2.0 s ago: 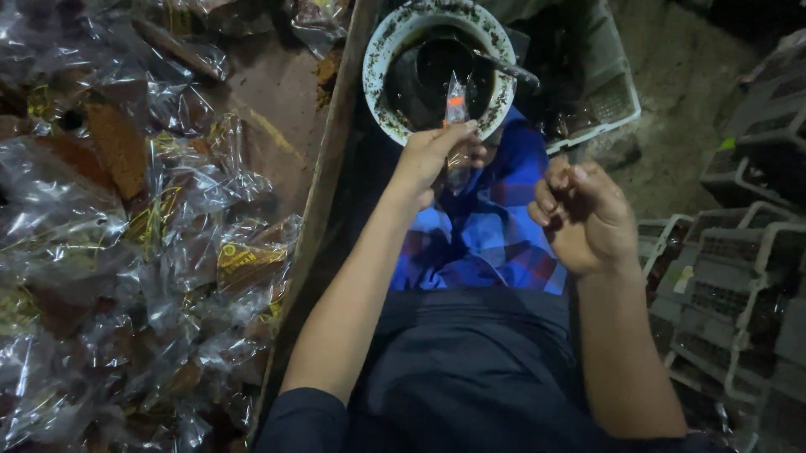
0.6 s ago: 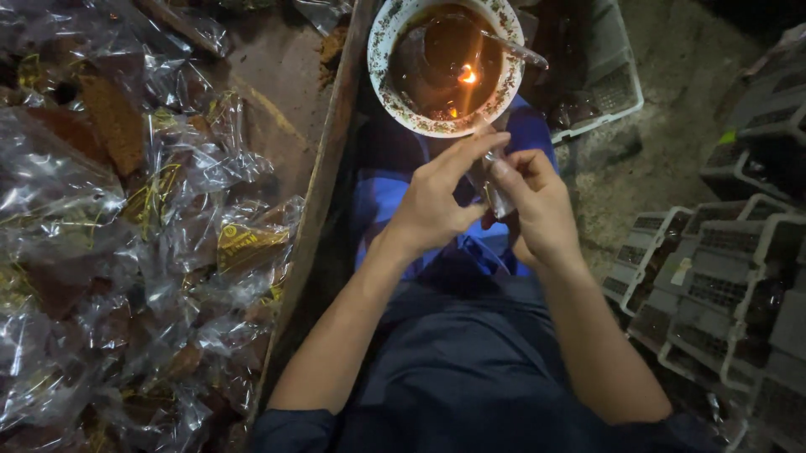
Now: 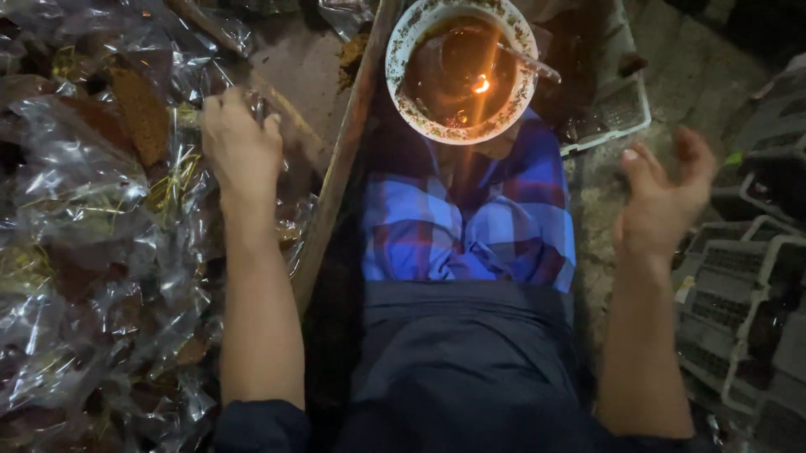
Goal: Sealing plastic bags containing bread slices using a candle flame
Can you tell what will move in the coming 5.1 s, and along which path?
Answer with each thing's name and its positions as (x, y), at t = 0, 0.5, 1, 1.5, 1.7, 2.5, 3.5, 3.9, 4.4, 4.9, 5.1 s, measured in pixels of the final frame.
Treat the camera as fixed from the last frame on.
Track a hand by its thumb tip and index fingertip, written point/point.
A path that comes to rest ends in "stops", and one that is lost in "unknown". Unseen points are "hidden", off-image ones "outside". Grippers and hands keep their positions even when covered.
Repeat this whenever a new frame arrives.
bread slice in clear plastic bag: (258, 126) (277, 109) (459, 170) (493, 203) (488, 237) (495, 211) (492, 221) (488, 192) (489, 220) (499, 193) (507, 192)
left hand: (269, 121)/(238, 93) (238, 76)/(250, 73) (449, 148)/(460, 122) (495, 186)/(489, 164) (454, 161)/(458, 128) (481, 168)/(489, 181) (487, 199)/(483, 210) (505, 204)/(483, 186) (490, 198)/(480, 209) (474, 188)/(464, 188) (477, 202)/(465, 196)
right hand: (632, 157)/(684, 131) (527, 177)/(544, 155) (486, 187)/(481, 187) (499, 199)/(506, 199) (518, 213)/(524, 217) (501, 202)/(507, 207) (489, 217)/(506, 218) (510, 186)/(503, 196) (525, 173)/(516, 185) (544, 188)/(549, 180) (556, 168)/(567, 152)

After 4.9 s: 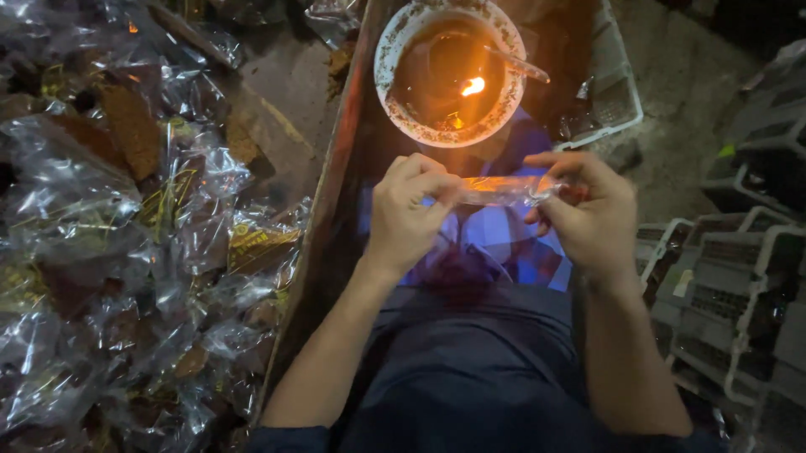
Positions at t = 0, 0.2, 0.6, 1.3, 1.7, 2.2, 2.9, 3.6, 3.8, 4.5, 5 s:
bread slice in clear plastic bag: (497, 195) (506, 194) (490, 183) (477, 180) (473, 169) (467, 171) (472, 149) (476, 135) (476, 138) (495, 194) (587, 108)
left hand: (472, 190)/(462, 191) (476, 204)/(464, 198) (467, 191)/(459, 176) (453, 163)/(444, 172) (439, 156)/(437, 168) (434, 145)/(432, 157) (488, 164)/(481, 161) (489, 125)/(492, 136) (490, 130)/(492, 141) (489, 229)/(502, 155) (312, 74)/(288, 35)
right hand: (542, 188)/(547, 179) (554, 167)/(564, 151) (542, 156)/(569, 127) (523, 171)/(547, 189) (515, 168)/(520, 154) (514, 159)/(518, 180) (551, 171)/(563, 159) (551, 177)/(555, 168) (539, 179)/(543, 172) (507, 209)/(521, 200) (613, 155)/(660, 127)

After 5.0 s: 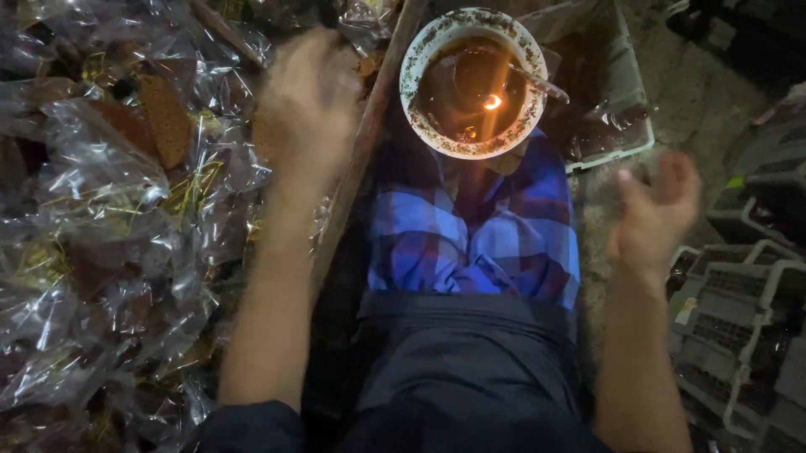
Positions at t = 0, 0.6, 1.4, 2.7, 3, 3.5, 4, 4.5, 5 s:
bread slice in clear plastic bag: (220, 91) (217, 44) (491, 239) (502, 217) (509, 205) (492, 198) (504, 196) (496, 145) (495, 151)
left hand: (345, 75)/(327, 37) (167, 12)/outside (500, 221)/(499, 206) (487, 217)/(479, 209) (483, 214)/(477, 206) (472, 178)/(463, 181) (509, 196)/(505, 176) (498, 153)/(498, 159) (501, 160)/(500, 167)
right hand: (630, 176)/(678, 153) (593, 191)/(596, 179) (536, 195)/(543, 176) (525, 238)/(522, 203) (544, 184)/(572, 156) (507, 198)/(519, 202) (536, 197)/(560, 212) (634, 192)/(643, 202) (608, 186)/(617, 194)

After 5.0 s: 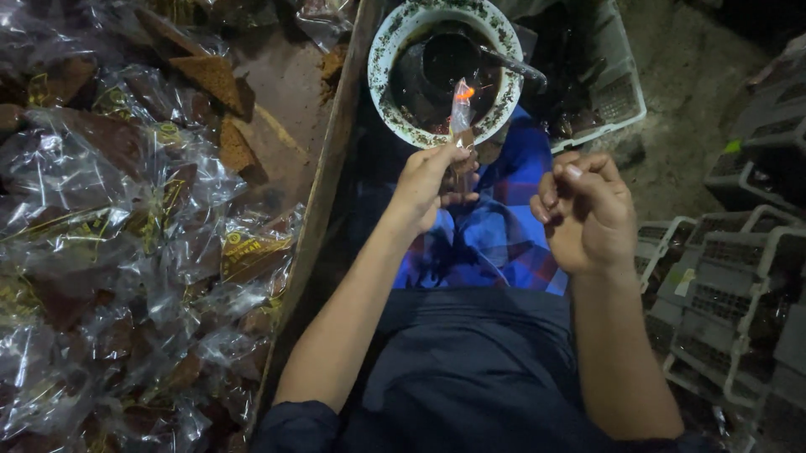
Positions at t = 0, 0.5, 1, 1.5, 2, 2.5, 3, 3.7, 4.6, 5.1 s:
bread slice in clear plastic bag: (461, 141) (485, 179) (479, 184) (556, 149) hidden hidden hidden hidden hidden hidden
clear plastic bag with yellow label: hidden hidden hidden hidden (287, 3) (416, 174) (446, 190) (452, 226) (438, 188) (452, 215)
left hand: (468, 150)/(468, 156) (486, 211)/(489, 197) (484, 214)/(486, 155) (433, 133)/(448, 92) outside (425, 198)/(388, 143) (429, 207)/(422, 176) (433, 209)/(432, 181) (384, 175)/(375, 159) (406, 182)/(411, 173)
right hand: (573, 167)/(582, 174) (477, 169)/(489, 162) (480, 200)/(501, 196) (555, 170)/(572, 140) (581, 176)/(591, 162) (447, 198)/(453, 171) (474, 198)/(475, 200) (473, 224)/(478, 239) (505, 223)/(500, 188) (475, 238)/(476, 209)

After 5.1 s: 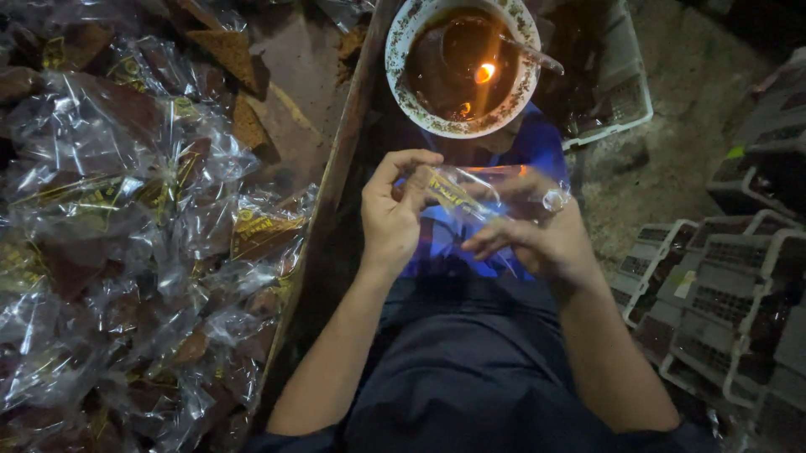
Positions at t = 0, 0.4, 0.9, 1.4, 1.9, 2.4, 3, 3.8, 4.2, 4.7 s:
clear plastic bag with yellow label: (476, 201) (462, 188) (439, 181) (252, 150) (121, 135) (252, 126) (470, 178) (471, 175) (464, 165) (430, 183)
triangular brown bread slice: (229, 52) (229, 52) (229, 52) (229, 52) (218, 50) (423, 107) (564, 194) (502, 190) (486, 180) (451, 187)
left hand: (430, 166)/(435, 157) (439, 192)/(429, 148) (404, 159)/(410, 169) (238, 141)/(236, 142) (103, 173)/(84, 152) (202, 141)/(227, 132) (419, 155)/(432, 156) (492, 195)/(472, 176) (476, 187)/(453, 185) (506, 201)/(487, 198)
right hand: (500, 225)/(501, 197) (473, 221)/(475, 224) (468, 223)/(489, 237) (413, 148)/(419, 141) (226, 72)/(219, 5) (413, 141)/(420, 89) (560, 206)/(581, 183) (514, 201)/(551, 184) (511, 232)/(548, 190) (479, 232)/(539, 176)

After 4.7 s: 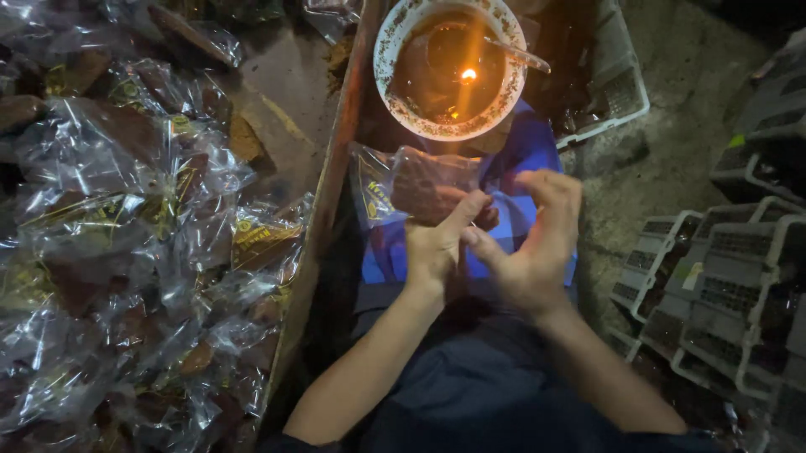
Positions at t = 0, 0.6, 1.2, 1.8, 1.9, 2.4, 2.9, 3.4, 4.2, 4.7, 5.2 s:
clear plastic bag with yellow label: (416, 186) (509, 229) (496, 241) (518, 221) (511, 216) (498, 179) (500, 166) (490, 177) (480, 177) (467, 137) (474, 133)
triangular brown bread slice: (437, 189) (505, 231) (490, 258) (513, 237) (506, 234) (491, 192) (491, 182) (482, 187) (477, 188) (469, 159) (478, 155)
left hand: (491, 200)/(473, 199) (388, 186)/(388, 165) (478, 213)/(483, 215) (491, 228)/(489, 216) (484, 213)/(483, 213) (471, 186)/(465, 163) (468, 187)/(473, 180) (466, 176)/(459, 177) (490, 179)/(493, 158) (481, 140)/(476, 141) (487, 132)/(484, 141)
right hand: (461, 232)/(518, 174) (547, 271)/(527, 252) (490, 243)/(503, 185) (535, 168)/(534, 171) (521, 188)/(542, 146) (522, 193)/(534, 147) (524, 184)/(516, 175) (535, 162)/(553, 171) (500, 176)/(512, 192) (616, 159)/(628, 175) (605, 166)/(615, 180)

